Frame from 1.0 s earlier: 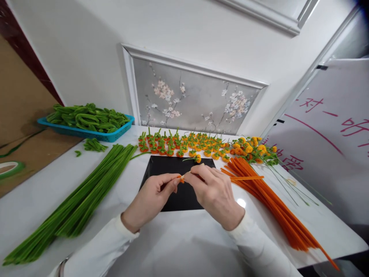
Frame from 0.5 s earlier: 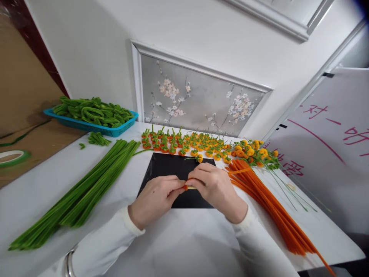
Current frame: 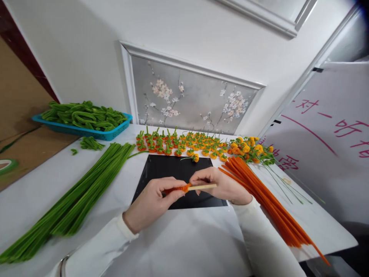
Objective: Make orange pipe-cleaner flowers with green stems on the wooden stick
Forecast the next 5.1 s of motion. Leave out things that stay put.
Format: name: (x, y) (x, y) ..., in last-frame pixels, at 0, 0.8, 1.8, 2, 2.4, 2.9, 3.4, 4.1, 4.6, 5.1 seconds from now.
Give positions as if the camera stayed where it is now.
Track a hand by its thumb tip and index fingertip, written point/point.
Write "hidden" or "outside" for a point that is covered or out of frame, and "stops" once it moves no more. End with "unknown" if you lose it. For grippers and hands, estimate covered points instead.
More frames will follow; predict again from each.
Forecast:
orange pipe cleaner: (184, 189) (180, 179) (175, 173) (176, 176) (180, 183) (180, 186) (178, 181) (182, 186) (187, 191) (179, 183)
thin wooden stick: (194, 188) (185, 175) (175, 166) (180, 170) (184, 182) (191, 185) (183, 177) (184, 185) (190, 195) (182, 179)
left hand: (184, 190)/(190, 190) (182, 184)/(188, 179) (172, 174)/(175, 168) (172, 177)/(178, 172) (177, 185)/(182, 185) (176, 187)/(180, 187) (179, 185)/(184, 188) (181, 189)/(179, 195) (182, 193)/(183, 199) (175, 183)/(183, 183)
right hand: (193, 186)/(192, 192) (180, 183)/(179, 174) (183, 185)/(185, 192) (181, 185)/(183, 189) (184, 175)/(183, 177) (189, 183)/(189, 191) (192, 194)/(200, 204) (189, 181)/(185, 184) (190, 181)/(191, 187) (188, 195)/(199, 203)

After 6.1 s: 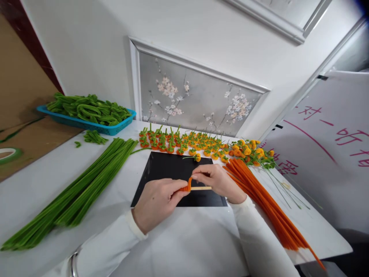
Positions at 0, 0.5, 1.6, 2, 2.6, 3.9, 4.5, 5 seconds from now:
orange pipe cleaner: (188, 186) (181, 176) (185, 184) (179, 176) (180, 180) (179, 177) (185, 185) (182, 188)
thin wooden stick: (191, 189) (182, 174) (189, 186) (181, 174) (183, 178) (180, 175) (187, 184) (189, 188)
left hand: (186, 189)/(186, 191) (178, 177)/(182, 175) (183, 187)/(187, 189) (177, 179)/(183, 172) (176, 180)/(182, 177) (177, 178)/(184, 171) (185, 186)/(189, 187) (187, 190)/(191, 191)
right hand: (192, 176)/(193, 181) (189, 187)/(195, 196) (189, 176)/(190, 181) (187, 186)/(195, 196) (189, 182)/(186, 185) (193, 186)/(196, 194) (192, 176)/(187, 179) (193, 186)/(192, 191)

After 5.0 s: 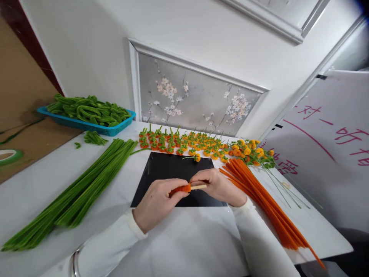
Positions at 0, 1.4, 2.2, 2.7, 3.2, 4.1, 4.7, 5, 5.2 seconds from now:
orange pipe cleaner: (182, 189) (188, 188) (176, 174) (178, 177) (184, 185) (180, 178) stops
thin wooden stick: (189, 188) (187, 190) (177, 173) (178, 175) (185, 185) (181, 177) (179, 177) stops
left hand: (187, 190)/(191, 191) (186, 192)/(188, 194) (180, 177)/(183, 170) (177, 178)/(183, 172) (184, 186)/(189, 186) (184, 182)/(186, 175) (181, 181)/(187, 179) (182, 181)/(185, 183) (181, 182)/(184, 187)
right hand: (193, 186)/(191, 191) (192, 174)/(193, 179) (190, 180)/(189, 187) (187, 183)/(188, 187) (190, 176)/(191, 182) (189, 179)/(190, 188) (183, 188)/(187, 196) (186, 185)/(185, 181) (185, 184)/(185, 185)

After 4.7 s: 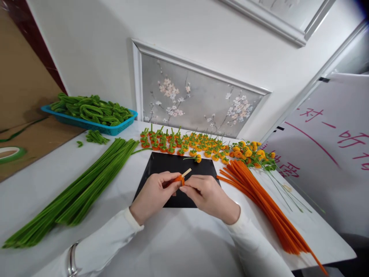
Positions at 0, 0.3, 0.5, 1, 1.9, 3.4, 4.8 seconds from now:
orange pipe cleaner: (180, 179) (179, 179) (178, 180) (182, 189) (181, 188) (182, 183) (178, 187)
thin wooden stick: (180, 178) (178, 178) (179, 179) (182, 189) (186, 188) (187, 176) (179, 186)
left hand: (182, 182)/(187, 179) (183, 181)/(186, 183) (182, 183)/(184, 187) (184, 188)/(186, 195) (183, 189)/(189, 186) (186, 179)/(182, 194) (182, 171)/(189, 175)
right hand: (183, 189)/(188, 197) (187, 185)/(186, 182) (185, 185)/(186, 186) (187, 183)/(187, 189) (188, 184)/(188, 182) (184, 176)/(185, 181) (194, 175)/(192, 176)

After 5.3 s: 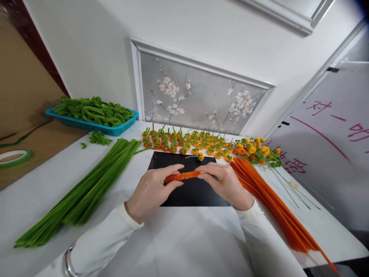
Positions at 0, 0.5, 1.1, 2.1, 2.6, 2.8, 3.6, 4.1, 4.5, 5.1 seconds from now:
orange pipe cleaner: (182, 176) (184, 175) (183, 183) (183, 186) stops
thin wooden stick: (183, 176) (185, 175) (183, 183) (184, 186) stops
left hand: (180, 181)/(184, 167) (178, 177)/(182, 174) (180, 183)/(185, 186) (180, 187)/(181, 195) (179, 188)/(180, 197) (179, 188)/(179, 198) (179, 187)/(179, 198) (180, 187)/(178, 199) (180, 187)/(180, 198) (181, 187)/(181, 199)
right hand: (200, 174)/(194, 173) (200, 174)/(194, 172) (196, 182)/(189, 181) (187, 187)/(185, 185) stops

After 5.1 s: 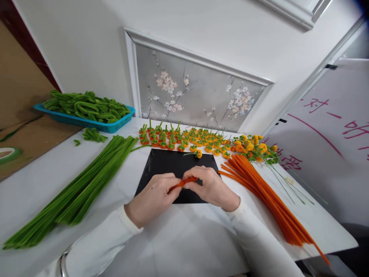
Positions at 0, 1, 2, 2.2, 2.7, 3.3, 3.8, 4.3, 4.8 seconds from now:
orange pipe cleaner: (183, 183) (178, 181) (178, 180) (178, 179) (180, 181) (161, 177) (167, 182) (166, 185) (172, 191)
thin wooden stick: (183, 183) (175, 182) (175, 180) (175, 180) (183, 179) (199, 164) (196, 168) (190, 168) (190, 168)
yellow-orange flower with thin stem: (198, 154) (198, 154) (198, 154) (198, 154) (198, 154) (198, 154) (198, 154) (186, 149) (199, 147)
left hand: (178, 185)/(178, 197) (181, 182)/(180, 184) (179, 183)/(183, 181) (178, 181)/(183, 181) (182, 182)/(184, 182) (173, 174)/(173, 181) (179, 181)/(177, 190) (179, 183)/(176, 193) (183, 191)/(181, 201)
right hand: (185, 184)/(183, 184) (186, 180)/(180, 177) (191, 180)/(186, 178) (192, 181)/(188, 175) (190, 179)/(187, 181) (216, 165)/(215, 168) (210, 164)/(208, 165) (192, 150)/(192, 152) (202, 143)/(200, 143)

